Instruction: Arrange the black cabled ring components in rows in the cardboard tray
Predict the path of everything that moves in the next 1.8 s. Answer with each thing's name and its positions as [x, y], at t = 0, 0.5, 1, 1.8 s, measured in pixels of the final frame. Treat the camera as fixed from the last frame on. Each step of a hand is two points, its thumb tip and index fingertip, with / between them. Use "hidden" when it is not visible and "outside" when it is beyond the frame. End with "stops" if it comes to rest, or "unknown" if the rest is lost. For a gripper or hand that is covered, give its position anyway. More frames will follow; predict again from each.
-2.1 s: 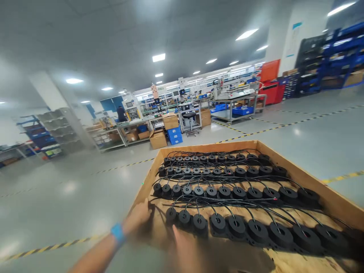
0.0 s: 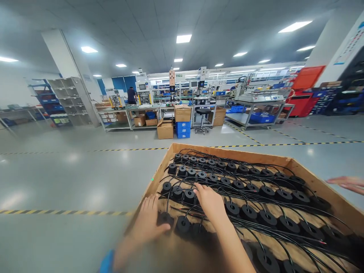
black cabled ring component: [165, 221] [173, 223] [183, 226] [163, 220]
left hand: [168, 225]/[158, 196] [173, 207]/[170, 191] [172, 199]/[181, 200] [148, 215]/[153, 205]
right hand: [197, 190]/[195, 184] [213, 208]/[207, 199] [219, 211]/[212, 210] [187, 227]/[183, 217]

